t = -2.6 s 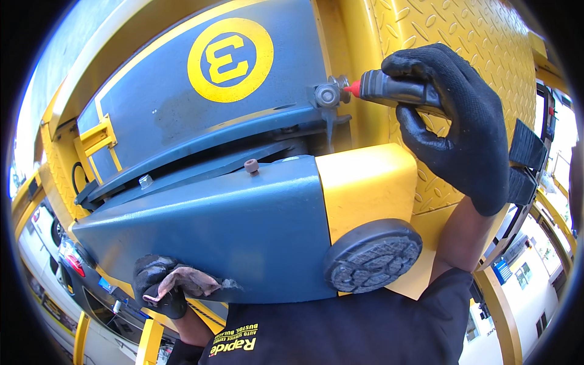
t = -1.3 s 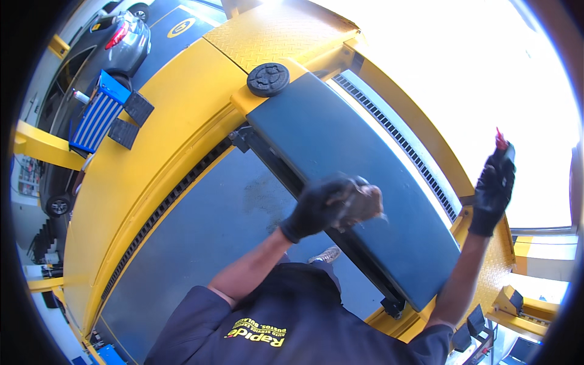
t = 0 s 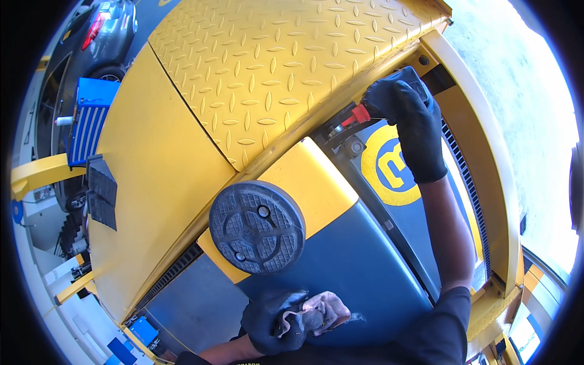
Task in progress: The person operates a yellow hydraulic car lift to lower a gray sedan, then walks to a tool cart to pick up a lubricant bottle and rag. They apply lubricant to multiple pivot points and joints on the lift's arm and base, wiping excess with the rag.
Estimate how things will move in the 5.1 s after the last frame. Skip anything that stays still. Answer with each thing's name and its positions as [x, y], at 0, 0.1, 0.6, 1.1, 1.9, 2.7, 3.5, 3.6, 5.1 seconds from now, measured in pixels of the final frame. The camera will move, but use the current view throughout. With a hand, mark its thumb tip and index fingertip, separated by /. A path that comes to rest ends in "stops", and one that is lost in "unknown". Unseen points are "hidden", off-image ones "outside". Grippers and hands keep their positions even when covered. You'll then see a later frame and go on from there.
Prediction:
black lubricant bottle with red nozzle: [391, 97] [386, 95] [387, 103] [385, 105] [365, 105] [385, 102] [303, 299] [280, 308] [224, 239]
dirty pinkish rag: [319, 313] [321, 315] [333, 324] [346, 329] [347, 324] [341, 319] [234, 328] [226, 325] [235, 321]
left hand: [304, 316]/[297, 294] [306, 319]/[301, 298] [315, 332]/[309, 311] [311, 329]/[317, 320] [307, 317]/[312, 303] [309, 315]/[307, 298] [232, 328]/[231, 319] [221, 323]/[221, 315] [223, 321]/[228, 317]
right hand: [401, 91]/[390, 85] [398, 89]/[391, 81] [396, 95]/[395, 78] [390, 96]/[399, 76] [371, 101]/[378, 65] [398, 84]/[392, 69] [298, 319]/[285, 268] [274, 320]/[264, 280] [217, 239]/[226, 225]

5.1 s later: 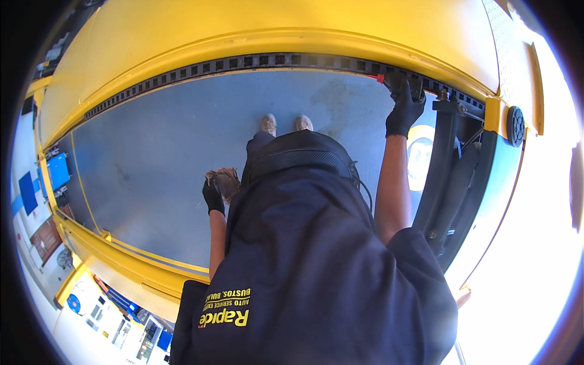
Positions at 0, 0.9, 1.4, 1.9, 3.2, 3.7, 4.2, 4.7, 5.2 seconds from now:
black lubricant bottle with red nozzle: [400, 85] [404, 88] [404, 92] [406, 95] [419, 101] [418, 100] [417, 100] [431, 106] [432, 107]
dirty pinkish rag: [224, 182] [223, 185] [315, 83] [336, 82] [229, 171] [267, 111] [334, 74] [330, 79] [329, 80]
left hand: [210, 175]/[215, 174] [210, 179]/[217, 176] [304, 85]/[308, 71] [333, 73]/[337, 63] [231, 156]/[222, 157] [269, 101]/[269, 92] [328, 86]/[340, 73] [325, 87]/[337, 74] [323, 89]/[335, 74]
right hand: [406, 81]/[414, 80] [409, 85]/[418, 86] [410, 89]/[418, 91] [412, 93]/[419, 96] [423, 100]/[430, 103] [422, 99]/[429, 103] [422, 98]/[429, 103] [433, 105]/[441, 111] [435, 108]/[441, 114]

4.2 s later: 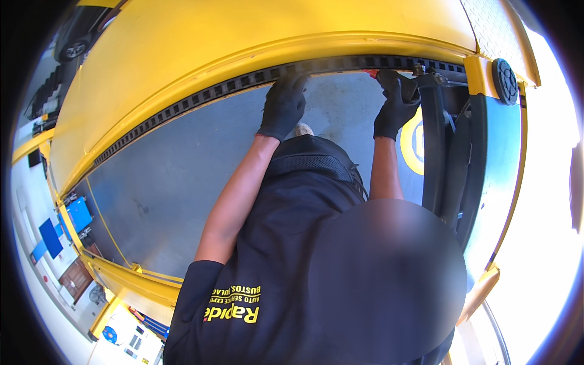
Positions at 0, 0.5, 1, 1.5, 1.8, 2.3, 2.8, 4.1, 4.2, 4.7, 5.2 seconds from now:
black lubricant bottle with red nozzle: [394, 82] [410, 85] [412, 86] [388, 82] [371, 77] [362, 74] [355, 73] [330, 74] [327, 75] [315, 78] [301, 82]
dirty pinkish rag: [302, 80] [299, 86] [299, 87] [296, 84] [284, 85] hidden hidden hidden hidden hidden hidden
left hand: [300, 93]/[308, 77] [297, 95]/[305, 79] [296, 97]/[303, 80] [294, 94]/[300, 77] [283, 97]/[288, 81] [280, 98]/[282, 84] [272, 102]/[272, 87] [249, 107]/[249, 93] [247, 107]/[246, 94] [231, 109]/[233, 96] [208, 115]/[209, 103]
right hand: [397, 79]/[408, 82] [412, 84]/[423, 87] [414, 86]/[424, 90] [390, 80]/[402, 81] [372, 75]/[387, 74] [362, 73]/[377, 70] [355, 71]/[371, 66] [329, 72]/[346, 65] [325, 73]/[343, 67] [312, 76]/[331, 71] [299, 79]/[318, 75]

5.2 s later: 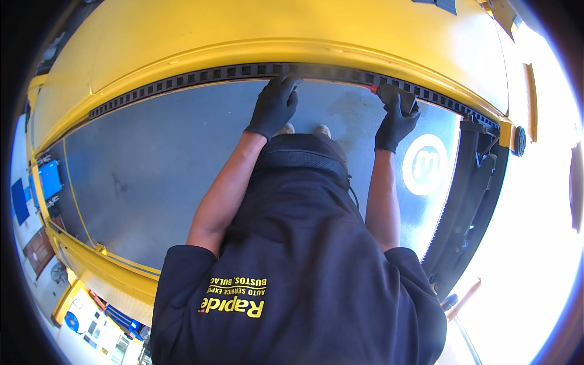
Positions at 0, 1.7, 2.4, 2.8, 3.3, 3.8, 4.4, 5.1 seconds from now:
black lubricant bottle with red nozzle: [393, 97] [357, 81] [353, 80] [352, 80] [362, 85] [382, 123] [399, 224] [391, 292]
dirty pinkish rag: hidden hidden hidden hidden hidden [308, 118] [362, 231] [362, 293]
left hand: [292, 92]/[299, 80] [285, 97]/[289, 84] [285, 97]/[290, 82] [285, 97]/[290, 82] [283, 97]/[288, 84] [315, 108]/[320, 96] [383, 233]/[403, 218] [382, 298]/[392, 291]
right hand: [397, 94]/[406, 96] [359, 80]/[373, 78] [353, 78]/[366, 76] [353, 80]/[368, 78] [365, 84]/[376, 85] [392, 129]/[381, 113] [400, 237]/[406, 222] [365, 297]/[371, 294]

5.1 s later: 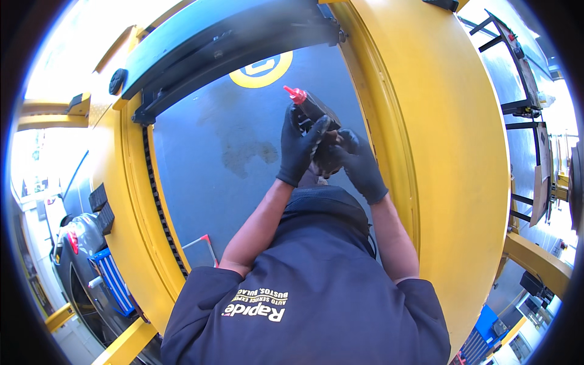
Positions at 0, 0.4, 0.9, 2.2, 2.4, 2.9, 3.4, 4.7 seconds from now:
black lubricant bottle with red nozzle: [312, 109] [330, 72] [352, 64] [350, 65] [350, 64] [349, 63] [349, 63] [352, 68]
dirty pinkish rag: [327, 157] [365, 93] [355, 96] [332, 83] [338, 83] [341, 77] [339, 78] [337, 82]
left hand: [325, 121]/[312, 106] [338, 78]/[329, 66] [348, 68]/[341, 61] [335, 74]/[333, 65] [338, 72]/[341, 67] [341, 75]/[343, 59] [341, 79]/[343, 65] [339, 74]/[345, 68]
right hand: [333, 148]/[330, 136] [373, 78]/[367, 71] [342, 77]/[347, 70] [346, 70]/[355, 67] [345, 69]/[355, 65] [344, 68]/[354, 65] [344, 66]/[354, 64] [346, 72]/[356, 71]

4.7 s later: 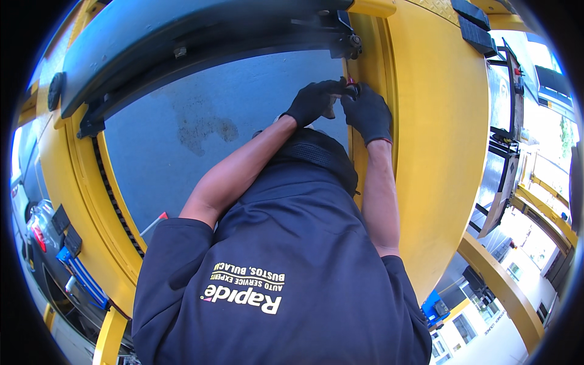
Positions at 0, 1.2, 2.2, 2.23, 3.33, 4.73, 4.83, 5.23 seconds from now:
black lubricant bottle with red nozzle: [352, 90] [353, 100] [354, 120] [354, 121] [353, 141] [353, 143] [353, 147] [353, 156]
dirty pinkish rag: [330, 103] [328, 111] [329, 116] [329, 117] [325, 143] [317, 151] [318, 153] [317, 160]
left hand: [335, 95]/[343, 86] [334, 102]/[341, 94] [331, 126]/[342, 102] [331, 126]/[342, 102] [327, 139]/[332, 126] [311, 148]/[320, 133] [313, 149]/[322, 134] [314, 157]/[324, 143]
right hand: [345, 96]/[356, 92] [346, 103]/[356, 102] [349, 124]/[356, 121] [349, 124]/[356, 122] [347, 145]/[356, 141] [349, 147]/[357, 143] [349, 151]/[357, 147] [348, 162]/[356, 158]

